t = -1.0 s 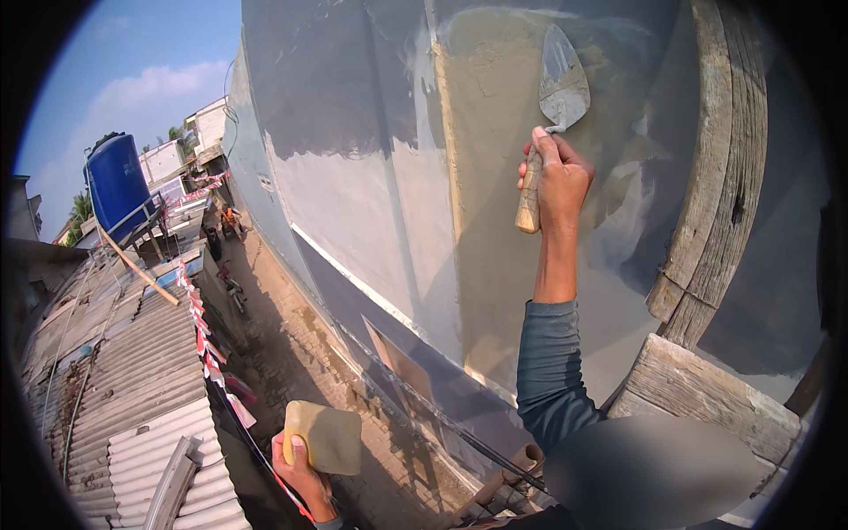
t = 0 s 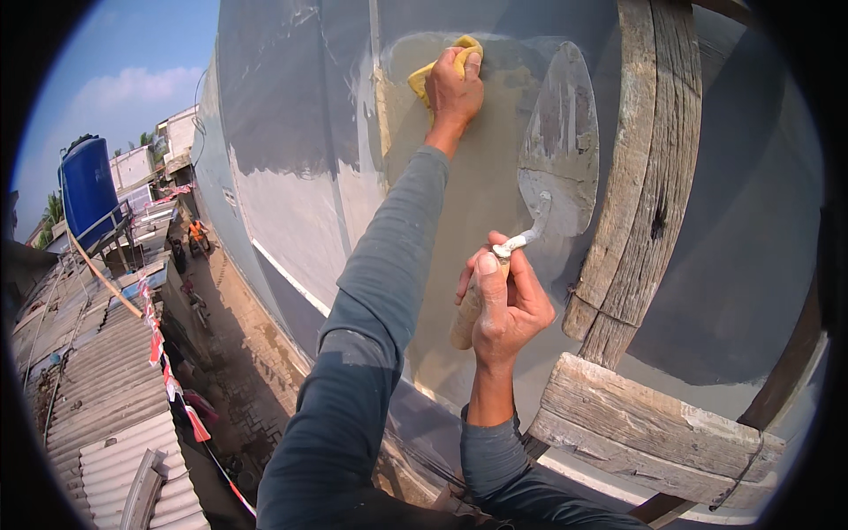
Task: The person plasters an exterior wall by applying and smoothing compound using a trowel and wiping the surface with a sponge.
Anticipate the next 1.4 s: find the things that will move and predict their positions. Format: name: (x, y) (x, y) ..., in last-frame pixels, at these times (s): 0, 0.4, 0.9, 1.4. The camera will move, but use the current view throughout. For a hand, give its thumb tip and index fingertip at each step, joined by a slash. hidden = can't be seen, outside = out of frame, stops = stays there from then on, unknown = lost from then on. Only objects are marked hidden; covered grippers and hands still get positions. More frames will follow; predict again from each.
metal trowel with wooden handle: (543, 192) (550, 187) (562, 187) (529, 183)
yellow sponge: (441, 69) (385, 106) (440, 80) hidden
left hand: (478, 55)/(469, 54) (386, 79)/(375, 80) (445, 52)/(439, 47) (521, 94)/(526, 97)
right hand: (483, 256)/(492, 233) (490, 259)/(497, 234) (507, 270)/(504, 237) (467, 275)/(471, 236)

